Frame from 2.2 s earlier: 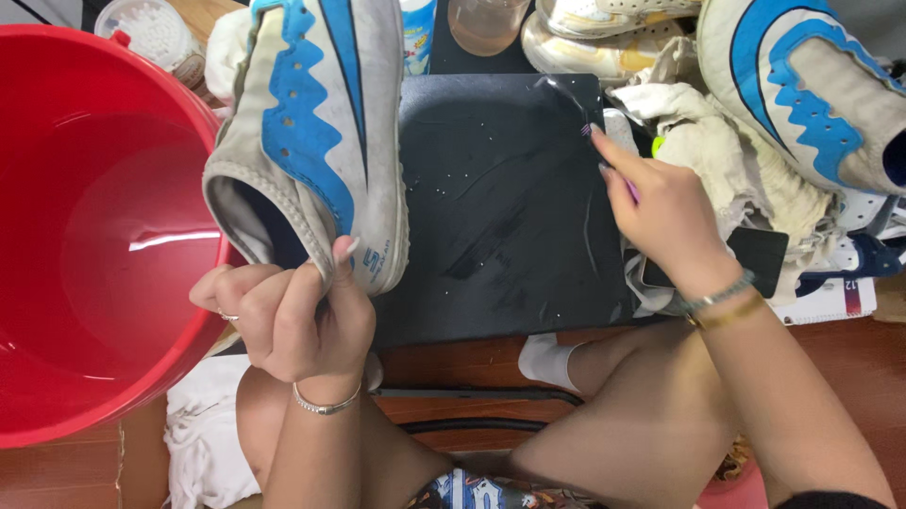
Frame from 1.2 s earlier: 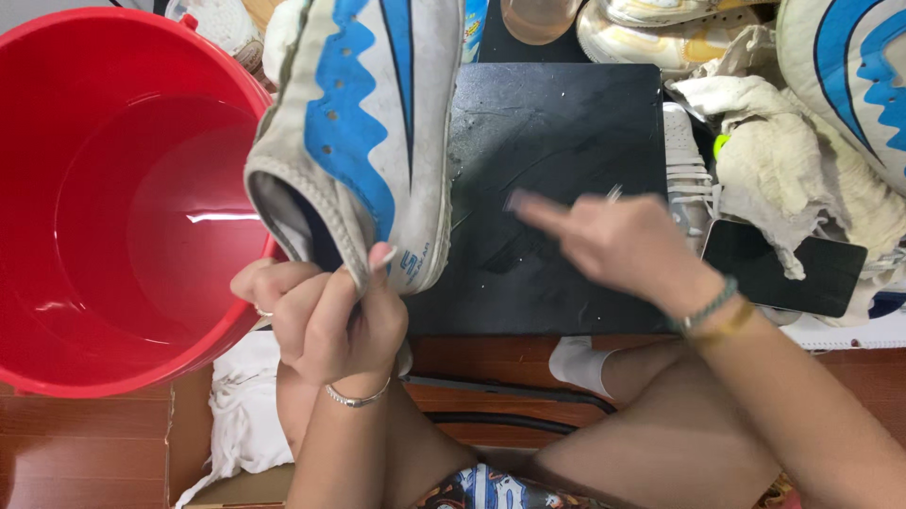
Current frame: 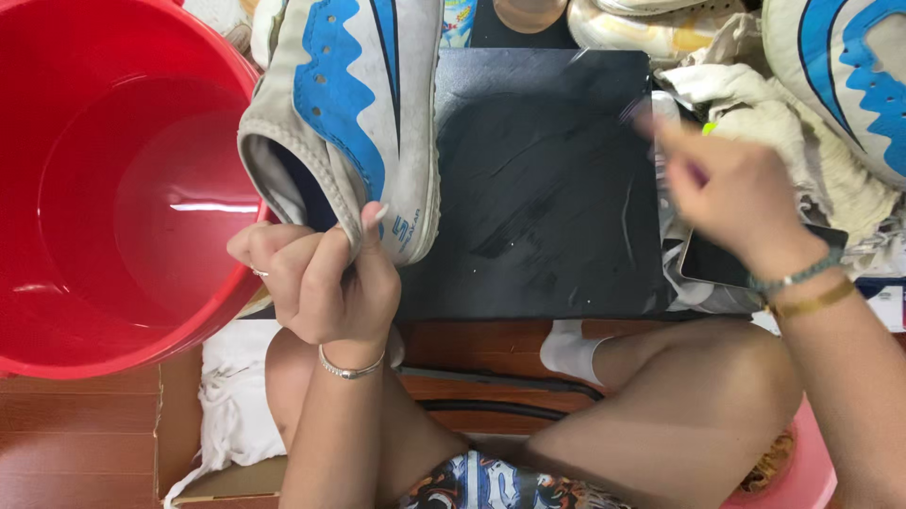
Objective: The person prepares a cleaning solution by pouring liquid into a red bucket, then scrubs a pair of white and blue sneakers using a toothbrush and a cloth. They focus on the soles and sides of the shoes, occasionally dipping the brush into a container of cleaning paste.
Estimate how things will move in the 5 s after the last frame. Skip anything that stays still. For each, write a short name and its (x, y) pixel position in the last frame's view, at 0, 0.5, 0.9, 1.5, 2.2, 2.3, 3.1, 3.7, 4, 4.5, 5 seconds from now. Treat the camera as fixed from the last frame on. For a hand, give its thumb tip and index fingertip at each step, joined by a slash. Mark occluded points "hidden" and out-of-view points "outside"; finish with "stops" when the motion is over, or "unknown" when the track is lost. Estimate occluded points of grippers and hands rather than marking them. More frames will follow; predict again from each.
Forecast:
white and blue sneaker: (347, 92) (354, 94) (355, 94) (350, 100) (358, 107) (358, 104) (474, 143) (505, 189) (527, 200) (523, 214) (519, 219)
purple and black toothbrush: (640, 116) (692, 137) (561, 302) (586, 242) (818, 272) (789, 279) (630, 160) (642, 121) (618, 122) (603, 90) (594, 114)
left hand: (376, 198)/(358, 225) (374, 203)/(360, 233) (380, 200)/(360, 232) (378, 203)/(356, 232) (384, 202)/(365, 233) (386, 197)/(369, 224) (483, 248)/(453, 254) (400, 224)/(439, 209) (426, 252)/(392, 213) (493, 303)/(470, 201) (482, 297)/(457, 208)
right hand: (668, 158)/(647, 124) (712, 176)/(702, 144) (620, 321)/(581, 294) (630, 283)/(615, 268) (812, 324)/(825, 291) (797, 330)/(804, 295) (633, 187)/(653, 124) (635, 183)/(634, 135) (589, 201)/(596, 146) (545, 194)/(580, 129) (553, 212)/(578, 147)

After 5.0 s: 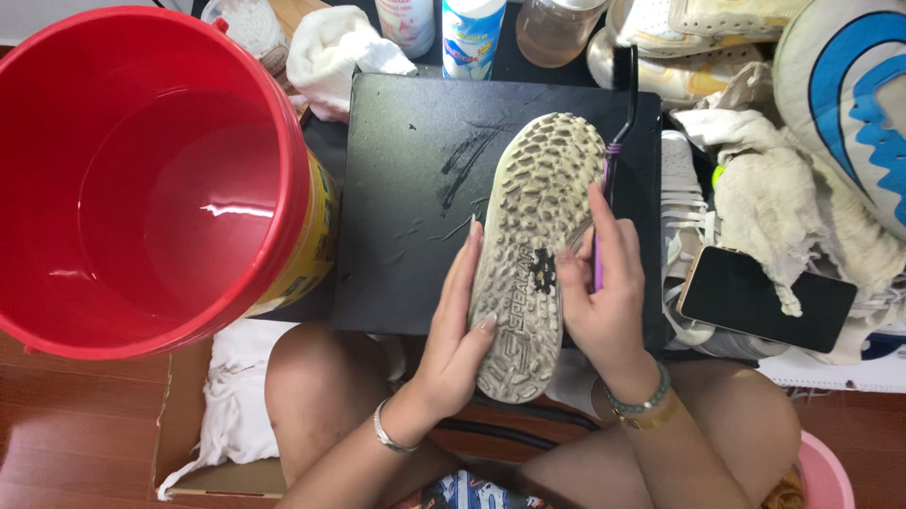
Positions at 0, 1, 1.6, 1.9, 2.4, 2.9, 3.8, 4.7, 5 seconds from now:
white and blue sneaker: (532, 252) (558, 238) (536, 235) (530, 239) (526, 241) (532, 238) (532, 240) (523, 243) (523, 243)
purple and black toothbrush: (610, 163) hidden (594, 241) stops
clear plastic jar: (555, 28) (555, 28) (555, 28) (555, 28) (555, 28) (559, 27) outside (421, 188) (422, 187)
white jar lid: (575, 3) (575, 3) (575, 3) (575, 3) (575, 3) outside outside (381, 147) (371, 141)
left hand: (490, 323)/(473, 236) (541, 353)/(488, 222) (527, 310)/(491, 217) (519, 313)/(482, 218) (505, 306)/(471, 212) (505, 302)/(469, 209) (512, 308)/(477, 215) (465, 210)/(362, 121) (459, 204)/(361, 121)
right hand: (566, 247)/(595, 188) (588, 280)/(630, 203) (554, 265)/(591, 200) (553, 263)/(595, 200) (618, 93)/(664, 41) (544, 11)/outside outside (429, 216)/(355, 118) (402, 232)/(320, 108)

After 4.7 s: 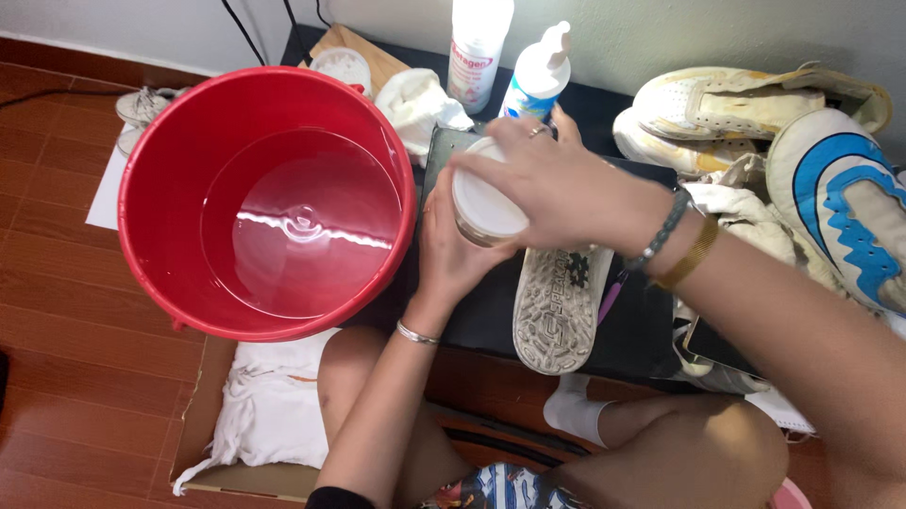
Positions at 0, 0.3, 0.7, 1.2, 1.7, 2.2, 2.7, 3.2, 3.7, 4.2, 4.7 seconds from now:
purple and black toothbrush: (617, 286) (617, 286) (617, 286) (617, 286) (617, 286) (617, 286) (653, 305) (602, 266) (533, 208) (523, 221) (611, 226)
clear plastic jar: (483, 219) (484, 218) (497, 227) (505, 198) (503, 196) (497, 199) (502, 204) (510, 210) (508, 217) (512, 215) (511, 204)
white jar lid: (491, 188) (494, 185) (505, 190) (648, 105) (688, 177) (658, 182) stops
left hand: (522, 242)/(451, 162) (517, 236)/(449, 161) (525, 250)/(463, 162) (525, 254)/(461, 163) (525, 253)/(461, 159) (526, 256)/(461, 163) (526, 255)/(457, 167) (533, 262)/(466, 175) (532, 263)/(469, 182) (534, 265)/(473, 181) (537, 255)/(465, 170)
right hand: (504, 244)/(457, 161) (485, 255)/(442, 153) (551, 233)/(441, 192) (614, 183)/(654, 73) (642, 211)/(723, 176) (626, 255)/(709, 206) (641, 327)/(684, 270) (657, 312)/(616, 257) (581, 250)/(565, 221) (569, 254)/(560, 234) (659, 246)/(655, 233)

